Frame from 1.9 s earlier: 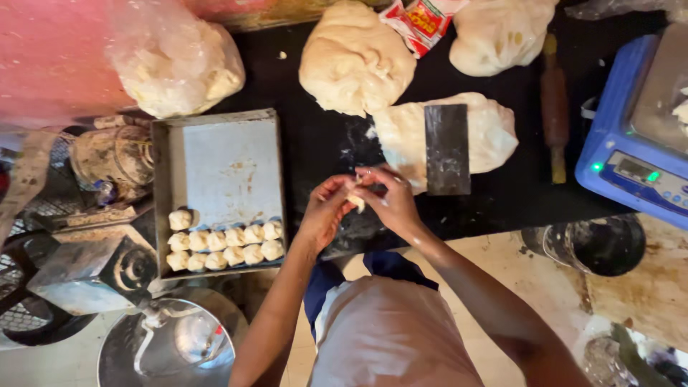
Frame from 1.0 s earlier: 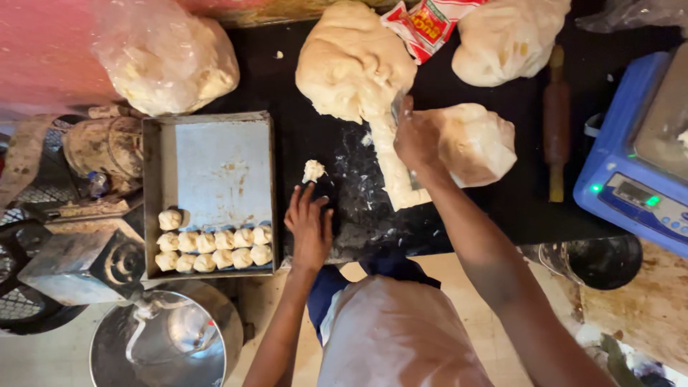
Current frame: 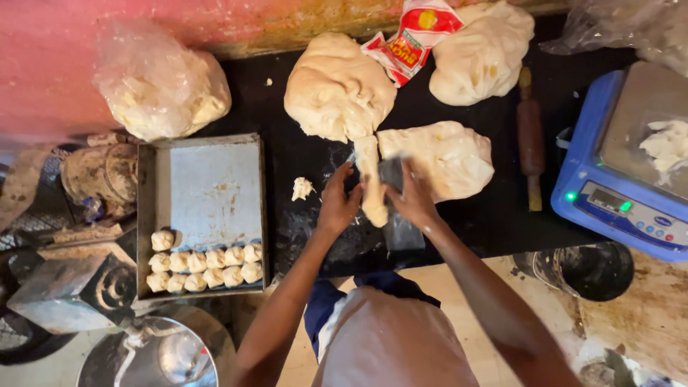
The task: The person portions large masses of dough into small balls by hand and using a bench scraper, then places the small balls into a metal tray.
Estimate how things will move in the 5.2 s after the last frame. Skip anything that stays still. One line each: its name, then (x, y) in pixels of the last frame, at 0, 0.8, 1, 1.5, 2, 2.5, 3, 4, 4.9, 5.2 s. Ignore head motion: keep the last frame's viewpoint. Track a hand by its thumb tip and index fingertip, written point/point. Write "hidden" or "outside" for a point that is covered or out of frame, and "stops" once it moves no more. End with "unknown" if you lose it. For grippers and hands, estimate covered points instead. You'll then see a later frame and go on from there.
metal bench scraper: (400, 210) (415, 156) (462, 181) (477, 161) (465, 160) (465, 160) (465, 160) (319, 210) (406, 251) (446, 225)
flat slab of dough: (443, 161) (466, 161) (442, 159) stops
long dough rope: (396, 173) (396, 173) (396, 173) (410, 185) (382, 232) (397, 242) (399, 231) (390, 238) (391, 232) (391, 232)
small dough portion: hidden hidden hidden hidden hidden hidden hidden hidden (290, 223) (340, 231)
left hand: (362, 187)/(348, 163) (356, 185)/(343, 166) (372, 167)/(356, 142) (403, 158)/(408, 142) (358, 269)/(362, 241) (383, 255)/(374, 238) (343, 249)/(341, 222) (311, 256)/(309, 244) (298, 230)/(293, 209) (345, 236)/(349, 217)
right hand: (383, 187)/(404, 158) (401, 149)/(422, 116) (451, 155)/(479, 128) (488, 132)/(539, 104) (395, 262)/(389, 244) (427, 246)/(414, 222) (343, 275)/(365, 232) (317, 218)/(333, 204) (413, 239)/(430, 219) (458, 233)/(459, 202)

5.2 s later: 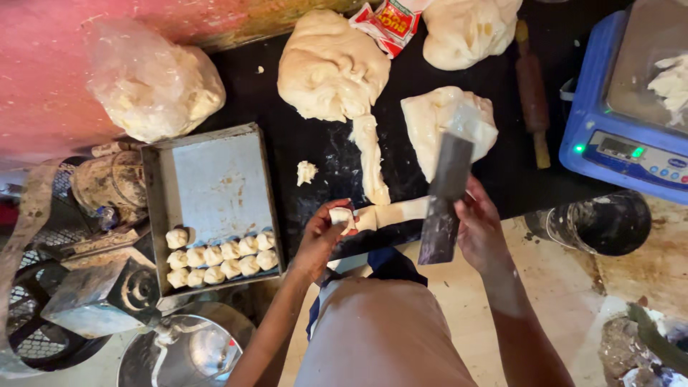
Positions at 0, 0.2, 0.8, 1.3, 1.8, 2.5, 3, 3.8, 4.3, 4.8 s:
metal bench scraper: (445, 199) (448, 175) (451, 212) (476, 157) (408, 131) stops
small dough portion: (341, 217) (356, 201) (344, 200) (330, 197) (285, 210) (224, 251) (192, 257) (187, 235) stops
small dough portion: (365, 219) (365, 219) (365, 219) (365, 219) (365, 219) (365, 219) (365, 219) (365, 219) (321, 231) (279, 218)
left hand: (346, 221)/(348, 203) (362, 210)/(362, 193) (340, 194)/(343, 182) (332, 206)/(329, 185) (288, 218)/(288, 198) (233, 249)/(231, 228) (200, 274)/(199, 235) (172, 239)/(165, 222) (241, 245)/(249, 229) (281, 232)/(273, 195)
right hand: (456, 204)/(455, 173) (448, 181)/(465, 160) (447, 198)/(470, 180) (461, 151)/(503, 113) (308, 227)/(283, 214) (233, 251)/(215, 250) (192, 262)/(187, 236) (201, 219)/(197, 207) (301, 239)/(312, 226) (271, 221)/(264, 206)

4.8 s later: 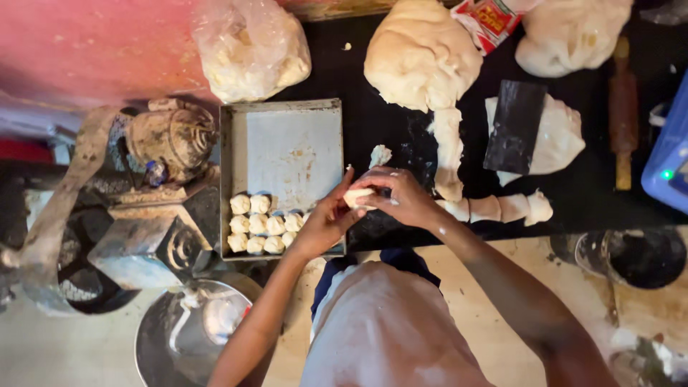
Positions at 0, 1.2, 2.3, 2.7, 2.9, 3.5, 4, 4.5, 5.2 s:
small dough portion: (358, 198) (311, 200) (244, 210) (259, 207) (267, 205) stops
small dough portion: (427, 209) (427, 209) (427, 209) (423, 200) (361, 209) (371, 212) (369, 199) (348, 217) (291, 193)
left hand: (362, 212)/(354, 173) (303, 210)/(289, 183) (249, 219)/(253, 202) (298, 200)/(302, 179) (352, 212)/(351, 191) (373, 216)/(373, 192) (378, 208)/(368, 191) (347, 229)/(351, 195) (296, 206)/(296, 191)
right hand: (362, 199)/(355, 183) (325, 224)/(311, 214) (325, 220)/(324, 211) (418, 205)/(417, 189) (368, 201)/(374, 176) (376, 216)/(373, 197) (390, 197)/(381, 189) (352, 221)/(340, 193) (351, 196)/(346, 186)

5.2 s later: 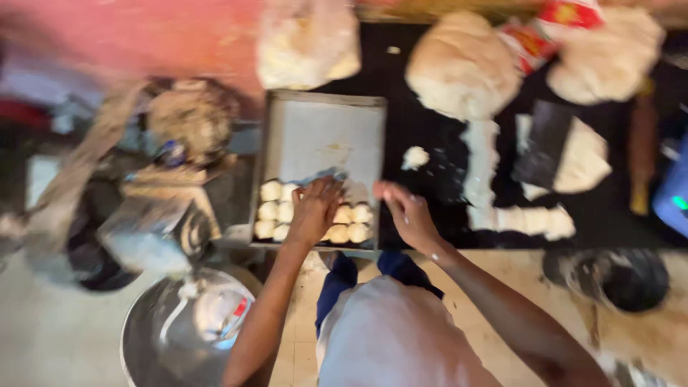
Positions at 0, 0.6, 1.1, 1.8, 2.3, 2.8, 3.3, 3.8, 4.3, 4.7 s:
small dough portion: (483, 218) (439, 208) (438, 202) (409, 208) (342, 226) (334, 200) (361, 196) stops
small dough portion: (510, 219) (510, 219) (510, 219) (510, 219) (510, 219) (510, 219) (445, 193) (444, 198) (444, 218) (404, 212)
left hand: (331, 203)/(332, 189) (447, 215)/(455, 184) (446, 220)/(453, 198) (411, 212)/(416, 188) (316, 211)/(301, 183) (347, 207)/(347, 201) (461, 195)/(464, 160) (463, 213)/(465, 194) (444, 217)/(439, 205) (402, 218)/(409, 193)
right hand: (389, 198)/(382, 189) (460, 207)/(455, 199) (458, 209)/(444, 190) (430, 230)/(427, 226) (364, 224)/(346, 210) (432, 222)/(429, 212) (476, 186)/(472, 173) (476, 201)/(464, 184) (461, 223)/(454, 204) (415, 207)/(403, 184)

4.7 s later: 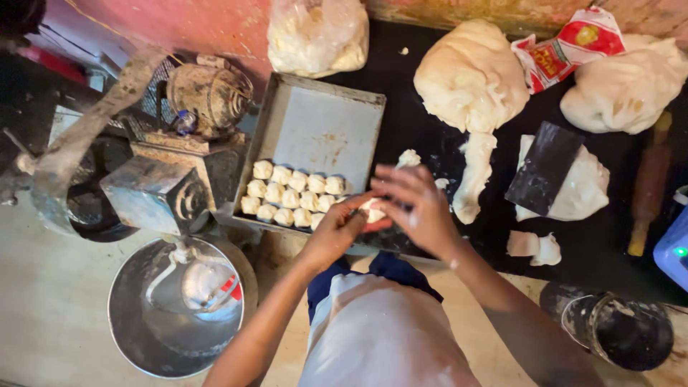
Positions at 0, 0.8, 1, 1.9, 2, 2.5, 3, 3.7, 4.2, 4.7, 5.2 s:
small dough portion: (374, 210) (321, 181) (325, 182) (351, 190) stops
small dough portion: (522, 244) (522, 244) (514, 241) (416, 200) (404, 183) (366, 177) (297, 188) (278, 152) (266, 153) stops
small dough portion: (547, 249) (547, 249) (547, 249) (547, 249) (547, 249) (547, 249) (547, 249) (547, 249) (514, 209) (411, 205) (425, 207)
left hand: (370, 214)/(383, 191) (331, 191)/(339, 176) (365, 185)/(370, 158) (420, 210)/(422, 201) (405, 181)/(406, 170) (360, 180)/(358, 160) (294, 204)/(311, 173) (282, 158)/(286, 149) (381, 201)/(384, 187) (403, 209)/(409, 191) (422, 220)/(424, 203)
right hand: (381, 205)/(374, 181) (434, 244)/(436, 233) (511, 253)/(516, 234) (428, 209)/(429, 200) (430, 241)/(433, 235) (384, 209)/(374, 193) (294, 191)/(292, 179) (354, 174)/(352, 166) (509, 209)/(513, 207) (427, 218)/(422, 199) (436, 214)/(434, 205)

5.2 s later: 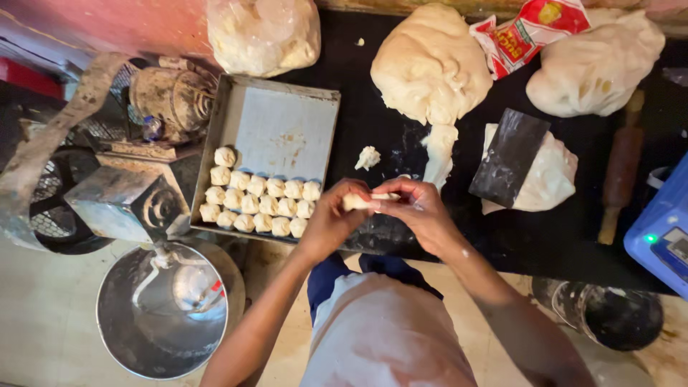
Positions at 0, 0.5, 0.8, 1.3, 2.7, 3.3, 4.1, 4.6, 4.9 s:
metal bench scraper: (509, 157) (509, 157) (509, 157) (509, 157) (509, 157) (509, 157) (509, 157) (485, 151) (478, 153)
ragged dough strip: (439, 159) (439, 159) (439, 159) (439, 159) (442, 153) (434, 206) (478, 223) (453, 228) (449, 222)
small dough portion: (365, 200) (357, 200) (327, 185) (291, 182) (247, 150) stops
left hand: (366, 212)/(365, 196) (354, 204)/(352, 187) (333, 196)/(333, 175) (287, 186)/(302, 168) (354, 178)/(372, 174) (405, 211)/(403, 199) (412, 215)/(418, 206) (384, 225)/(394, 211) (382, 230)/(385, 211)
right hand: (375, 207)/(375, 197) (368, 203)/(365, 188) (348, 201)/(342, 186) (300, 208)/(295, 194) (436, 138)/(446, 124) (460, 220)/(462, 196) (412, 249)/(435, 211) (485, 144)/(545, 127) (491, 150)/(507, 141)

